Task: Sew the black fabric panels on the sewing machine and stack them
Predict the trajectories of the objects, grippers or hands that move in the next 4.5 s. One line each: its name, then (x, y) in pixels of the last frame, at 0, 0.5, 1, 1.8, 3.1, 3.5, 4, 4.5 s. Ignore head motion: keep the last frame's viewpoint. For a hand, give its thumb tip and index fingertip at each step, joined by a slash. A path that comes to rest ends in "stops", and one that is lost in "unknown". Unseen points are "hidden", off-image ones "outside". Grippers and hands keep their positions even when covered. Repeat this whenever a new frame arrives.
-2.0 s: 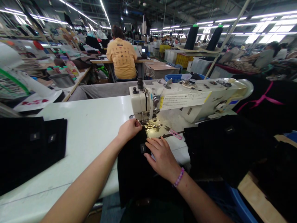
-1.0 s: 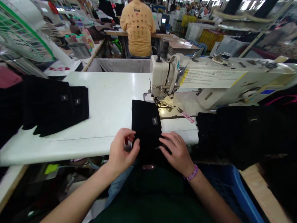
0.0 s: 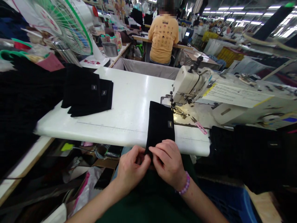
black fabric panel with label: (161, 128) (161, 127) (158, 131) (160, 128) (158, 115) (159, 109) (158, 102) (156, 96)
left hand: (146, 153)/(144, 158) (149, 152)/(148, 161) (145, 151)/(142, 162) (165, 152)/(167, 145) (171, 126)/(174, 119) (173, 125)/(174, 125) (172, 117)/(172, 116) (171, 110)/(171, 111)
right hand: (156, 153)/(148, 150) (155, 154)/(147, 150) (174, 151)/(174, 155) (177, 143)/(175, 152) (177, 138)/(172, 137) (175, 127)/(172, 125) (173, 118)/(171, 116) (172, 122)/(172, 118)

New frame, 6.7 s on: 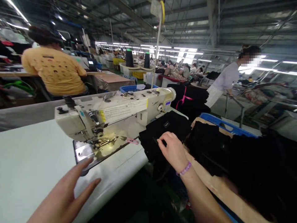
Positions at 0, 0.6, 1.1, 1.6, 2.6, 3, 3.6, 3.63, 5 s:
black fabric panel with label: (168, 133) (121, 180) (78, 212) (82, 222) outside (64, 222) outside (84, 222) (83, 200)
left hand: (94, 180)/(89, 162) (105, 178)/(113, 157) (74, 192)/(88, 182) (68, 197)/(77, 189) (61, 199)/(67, 196) outside (76, 187)/(89, 186) (77, 186)/(88, 186) (89, 150)/(89, 156)
right hand: (159, 140)/(159, 144) (137, 149)/(138, 161) (51, 212)/(70, 193) (83, 188)/(90, 186) (87, 195)/(90, 193) (103, 173)/(99, 175) (83, 189)/(82, 180) (85, 188)/(85, 177) (97, 171)/(93, 168)

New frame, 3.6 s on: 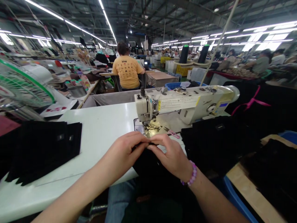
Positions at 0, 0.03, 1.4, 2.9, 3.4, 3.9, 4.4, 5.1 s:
black fabric panel with label: (149, 167) (150, 167) (138, 157) (133, 152) (123, 151) (123, 152) (123, 154) (126, 154)
left hand: (146, 144)/(151, 148) (146, 144)/(151, 147) (142, 127)/(142, 131) (122, 180)/(124, 181) (114, 178)/(114, 180) (116, 177)/(117, 182) (113, 181)/(116, 182) (119, 178)/(119, 191)
right hand: (149, 147)/(149, 142) (149, 147)/(150, 141) (147, 143)/(144, 139) (128, 179)/(126, 182) (121, 174)/(117, 179) (125, 173)/(117, 174) (126, 177)/(117, 178) (128, 179)/(119, 181)

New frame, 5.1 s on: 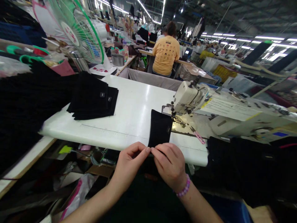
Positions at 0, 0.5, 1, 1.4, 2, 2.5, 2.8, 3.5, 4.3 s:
black fabric panel with label: (160, 132) (165, 139) (165, 137) (167, 137) (168, 136) (166, 129) (166, 123) (165, 113) (163, 103)
left hand: (151, 149)/(147, 159) (151, 158)/(147, 163) (151, 158)/(145, 163) (148, 155)/(145, 151) (176, 155)/(175, 156) (172, 146)/(178, 140) (172, 140)/(177, 134) (175, 132)/(174, 133) (172, 118)/(173, 119)
right hand: (156, 154)/(150, 151) (177, 155)/(176, 161) (180, 151)/(176, 159) (178, 152)/(177, 160) (183, 157)/(179, 154) (178, 156)/(174, 155) (179, 149)/(174, 148) (175, 131)/(172, 130) (174, 124)/(172, 124)

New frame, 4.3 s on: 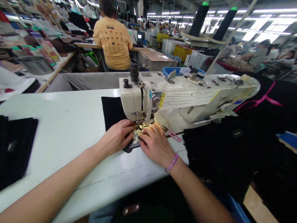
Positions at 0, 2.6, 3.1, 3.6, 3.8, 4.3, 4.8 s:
black fabric panel with label: (116, 118) outside outside outside outside stops
black fabric panel with label: (233, 150) hidden (231, 143) (283, 152) (250, 163) outside (121, 200)
left hand: (135, 133)/(139, 131) outside unknown

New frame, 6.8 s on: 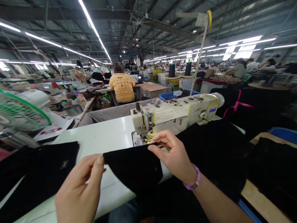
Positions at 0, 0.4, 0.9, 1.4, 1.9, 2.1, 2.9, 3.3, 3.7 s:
black fabric panel with label: (135, 167) (146, 176) (142, 177) (141, 175) (140, 172) (139, 172) (139, 165) (136, 165) (130, 166)
left hand: (103, 159)/(103, 153) (144, 155)/(148, 157) (140, 146)/(139, 151) (141, 141)/(141, 144) (142, 140)/(141, 144) (142, 140)/(141, 144) (131, 158)/(133, 154) (128, 203)/(125, 199) (122, 197)/(121, 191)
right hand: (149, 148)/(152, 144) (147, 155)/(147, 155) (148, 166)/(148, 158) (148, 159)/(145, 155) (147, 157)/(145, 152) (147, 157)/(146, 152) (152, 173)/(142, 167) (135, 194)/(132, 197) (131, 192)/(125, 194)

